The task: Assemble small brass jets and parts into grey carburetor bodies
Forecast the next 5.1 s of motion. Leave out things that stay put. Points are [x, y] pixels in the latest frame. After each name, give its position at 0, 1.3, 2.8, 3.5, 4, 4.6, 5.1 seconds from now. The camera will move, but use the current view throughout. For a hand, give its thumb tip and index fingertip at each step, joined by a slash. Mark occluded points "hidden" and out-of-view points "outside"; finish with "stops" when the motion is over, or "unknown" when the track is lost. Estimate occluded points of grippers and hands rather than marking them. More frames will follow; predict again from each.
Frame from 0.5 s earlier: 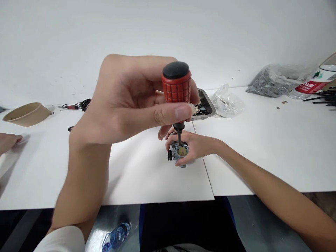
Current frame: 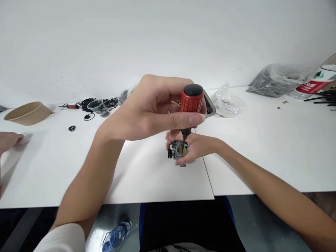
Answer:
red and black screwdriver: [189, 118] [173, 117] [184, 118] [184, 121] [184, 118] [187, 120] [188, 116]
left hand: [204, 122]/[200, 121] [175, 116]/[185, 109] [194, 101]/[209, 94] [205, 110]/[206, 97] [195, 101]/[208, 89] [206, 116]/[206, 87] [206, 106]/[206, 93]

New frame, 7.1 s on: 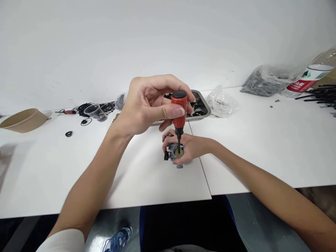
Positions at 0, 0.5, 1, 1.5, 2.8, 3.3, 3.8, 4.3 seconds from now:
red and black screwdriver: [179, 120] [177, 119] [180, 120] [180, 118] [176, 120] [171, 121] [179, 123] [172, 124]
left hand: [192, 111]/[191, 100] [191, 113]/[192, 101] [196, 114]/[178, 100] [190, 101]/[206, 90] [186, 113]/[188, 100] [203, 83]/[166, 110] [212, 97]/[167, 105] [182, 94]/[156, 110]

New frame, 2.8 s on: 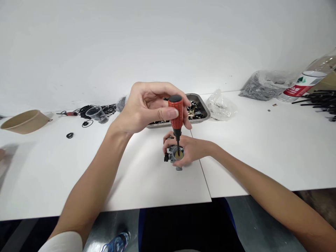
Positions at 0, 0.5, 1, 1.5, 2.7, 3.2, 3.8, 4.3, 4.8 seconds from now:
red and black screwdriver: [177, 123] [173, 124] [179, 125] [173, 127] [174, 125] [167, 127] [174, 127] [170, 126] [169, 125]
left hand: [186, 117]/[188, 104] [202, 89]/[168, 113] [210, 102]/[169, 109] [183, 99]/[158, 113] [214, 91]/[169, 110] [178, 103]/[152, 115] [212, 77]/[166, 123] [208, 99]/[156, 118] [201, 82]/[158, 114]

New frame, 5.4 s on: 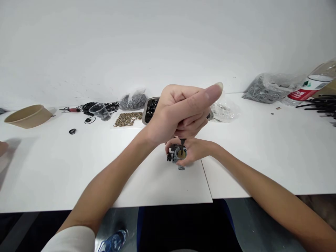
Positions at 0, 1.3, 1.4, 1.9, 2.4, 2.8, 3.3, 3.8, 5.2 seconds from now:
red and black screwdriver: [184, 126] [189, 126] [192, 127] [184, 122] [185, 122] [186, 123] [183, 123] [178, 123] [182, 123]
left hand: [234, 81]/[178, 119] [231, 83]/[191, 120] [237, 89]/[193, 124] [229, 74]/[180, 112] [218, 68]/[178, 111] [217, 77]/[184, 112] [220, 60]/[171, 109] [185, 43]/[165, 110] [213, 69]/[175, 110]

